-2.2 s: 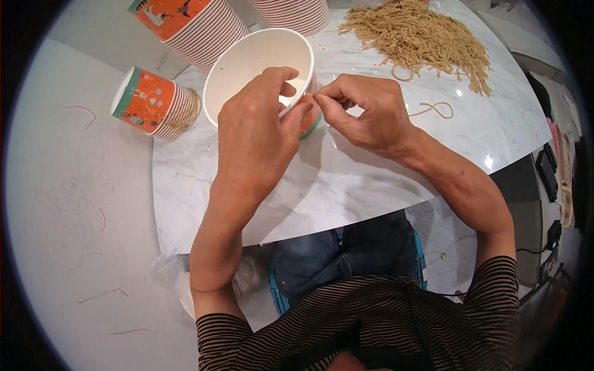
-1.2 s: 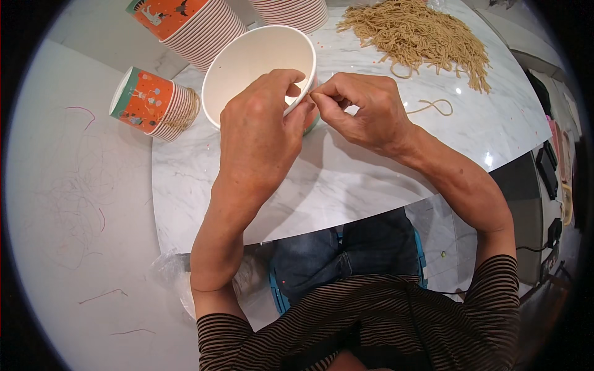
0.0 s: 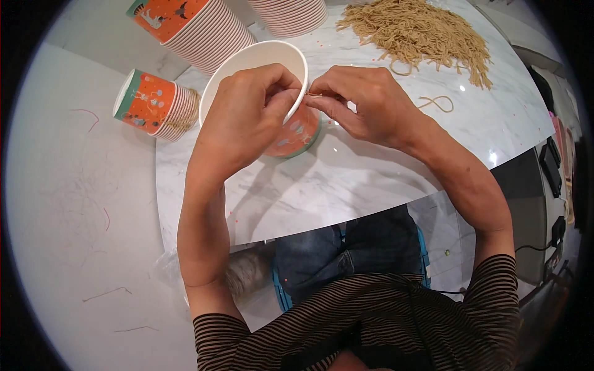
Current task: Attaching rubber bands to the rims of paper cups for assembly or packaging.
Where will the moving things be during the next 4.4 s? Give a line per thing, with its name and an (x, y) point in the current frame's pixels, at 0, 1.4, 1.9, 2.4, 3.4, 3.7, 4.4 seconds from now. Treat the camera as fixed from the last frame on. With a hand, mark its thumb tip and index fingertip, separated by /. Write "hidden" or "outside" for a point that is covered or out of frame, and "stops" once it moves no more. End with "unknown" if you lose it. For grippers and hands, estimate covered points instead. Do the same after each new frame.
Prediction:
large orange paper cup with white interior: (263, 96) (269, 100) (260, 94) (266, 89) (280, 75) (274, 87) (266, 81)
piece of tan twine: (424, 105) (417, 104) (317, 90) (315, 87) (350, 79) (322, 64) (331, 66)
left hand: (292, 94)/(291, 94) (313, 102)/(311, 74) (304, 105)/(307, 96) (301, 95)/(301, 91) (329, 94)/(325, 98) (304, 88)/(302, 96) (307, 82)/(305, 91)
right hand: (318, 104)/(318, 94) (317, 102)/(308, 98) (327, 95)/(316, 93) (322, 84)/(318, 87) (372, 66)/(365, 69) (357, 56)/(335, 51) (347, 76)/(342, 52)

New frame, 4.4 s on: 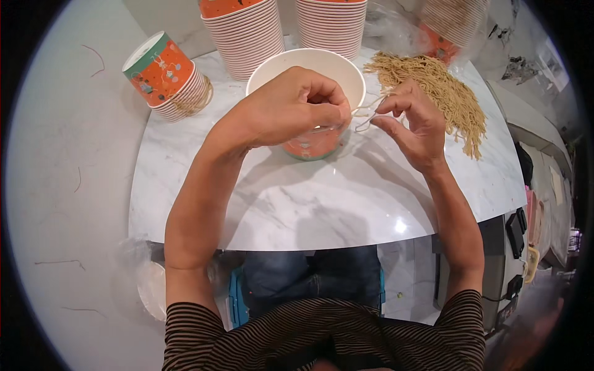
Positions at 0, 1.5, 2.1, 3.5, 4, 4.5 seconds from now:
piece of tan twine: (366, 109) (356, 120) (356, 116) (374, 129) (362, 117) (364, 115)
left hand: (345, 117)/(338, 124) (351, 104)/(349, 87) (356, 107)/(364, 79) (359, 106)/(356, 103) (358, 103)/(356, 96) (353, 107)/(355, 105)
right hand: (372, 121)/(377, 100) (357, 131)/(362, 131) (358, 127)/(354, 131) (367, 110)/(358, 111) (365, 117)/(360, 118) (367, 115)/(361, 118)

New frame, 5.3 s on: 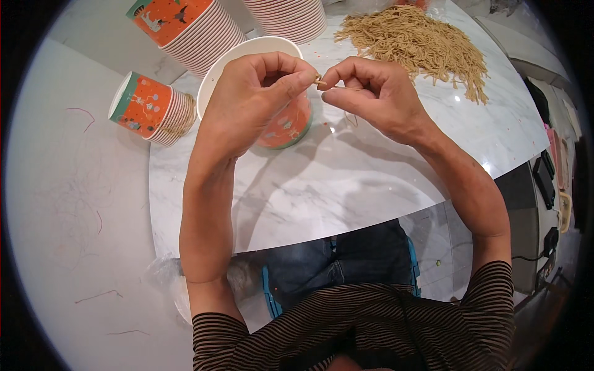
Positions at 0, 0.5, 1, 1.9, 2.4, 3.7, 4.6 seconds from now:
large orange paper cup with white interior: (258, 93) (256, 93) (255, 94) (258, 94) (259, 94) (253, 96) (248, 99)
piece of tan twine: (321, 83) (323, 84) (324, 86) (335, 74) (335, 75) (316, 100) (316, 129)
left hand: (309, 76)/(309, 81) (313, 78)/(313, 81) (302, 72)/(304, 66) (292, 76)/(299, 70) (282, 70)/(292, 64) (289, 73)/(297, 62) (290, 71)/(297, 63)
right hand: (328, 97)/(326, 90) (331, 86)/(330, 89) (331, 88)/(333, 94) (346, 72)/(348, 80) (350, 57)/(344, 74) (332, 109)/(323, 88) (310, 109)/(316, 103)

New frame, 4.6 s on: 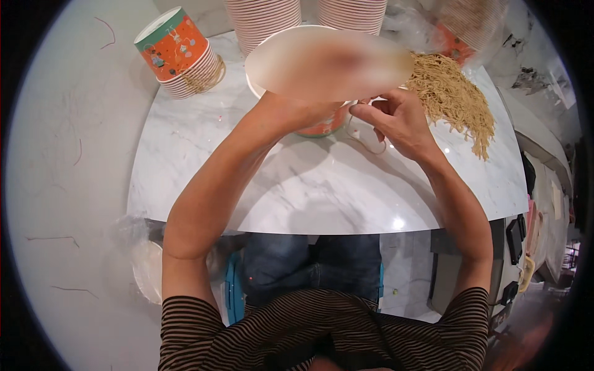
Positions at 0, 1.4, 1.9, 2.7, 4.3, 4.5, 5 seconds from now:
large orange paper cup with white interior: (306, 80) (310, 82) (311, 80) (308, 76) (304, 73) (301, 71) (261, 77)
piece of tan twine: (355, 132) (389, 135) (380, 134) (386, 90) (341, 114) (341, 121) (318, 111)
left hand: (360, 73)/(364, 69) (353, 93)/(358, 91) (360, 110)/(364, 99) (337, 94)/(340, 85) (339, 88)/(345, 73) (329, 84)/(330, 73) (239, 102)/(242, 94)
right hand: (355, 112)/(360, 109) (378, 99)/(370, 107) (379, 108)/(371, 113) (393, 94)/(387, 95) (353, 135)/(347, 125) (352, 140)/(341, 131) (360, 126)/(358, 135)

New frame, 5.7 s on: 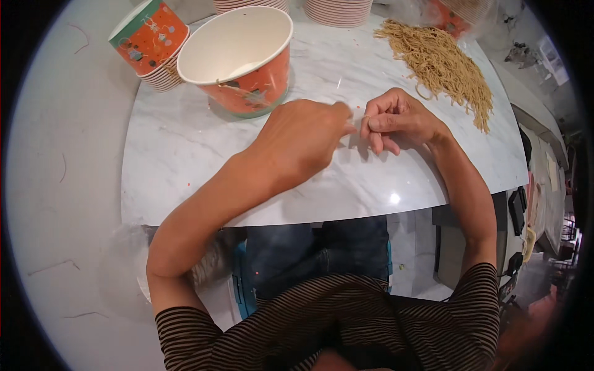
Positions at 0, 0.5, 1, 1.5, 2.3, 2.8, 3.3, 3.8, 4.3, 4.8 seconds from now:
large orange paper cup with white interior: (239, 62) (239, 62) (239, 62) (239, 62) (239, 62) (239, 62) (239, 62) (255, 60) (256, 57) (271, 60)
piece of tan twine: (356, 127) (338, 125) (295, 141) (371, 138) (263, 150) (341, 140) (338, 145) (316, 111) (327, 96) (331, 101)
left hand: (339, 127)/(340, 114) (299, 124)/(297, 129) (362, 178)/(369, 155) (356, 152)/(353, 149) (344, 167)/(342, 160) (332, 158)/(328, 157) (322, 89)/(310, 44) (205, 92)/(227, 79) (284, 87)/(289, 65) (301, 89)/(302, 65)
right hand: (370, 125)/(363, 137) (379, 135)/(380, 144) (368, 170)/(366, 180) (384, 134)/(382, 139) (360, 132)/(338, 145) (352, 89)/(335, 98) (354, 102)/(339, 102) (368, 88)/(363, 94) (345, 73)/(340, 77) (339, 88)/(340, 88)

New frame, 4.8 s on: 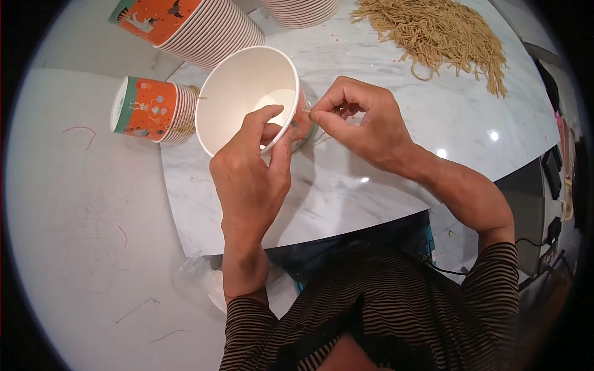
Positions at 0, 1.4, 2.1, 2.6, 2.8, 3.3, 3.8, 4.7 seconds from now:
large orange paper cup with white interior: (253, 103) (257, 104) (261, 102) (260, 105) (261, 104) (251, 112) (253, 115) (259, 142)
piece of tan twine: (316, 133) (315, 135) (317, 137) (316, 144) (315, 145) (306, 130) (307, 125) (307, 109)
left hand: (284, 134)/(276, 111) (291, 137)/(283, 112) (293, 133)/(287, 109) (288, 122)/(295, 118) (291, 121)/(291, 122) (277, 118)/(281, 120) (266, 128)/(272, 123) (302, 141)/(285, 103)
right hand: (321, 116)/(323, 115) (321, 121)/(325, 121) (318, 120)/(326, 120) (317, 123)/(319, 123) (314, 127)/(319, 123) (314, 137)/(305, 117) (318, 138)/(298, 111) (313, 97)/(300, 101)

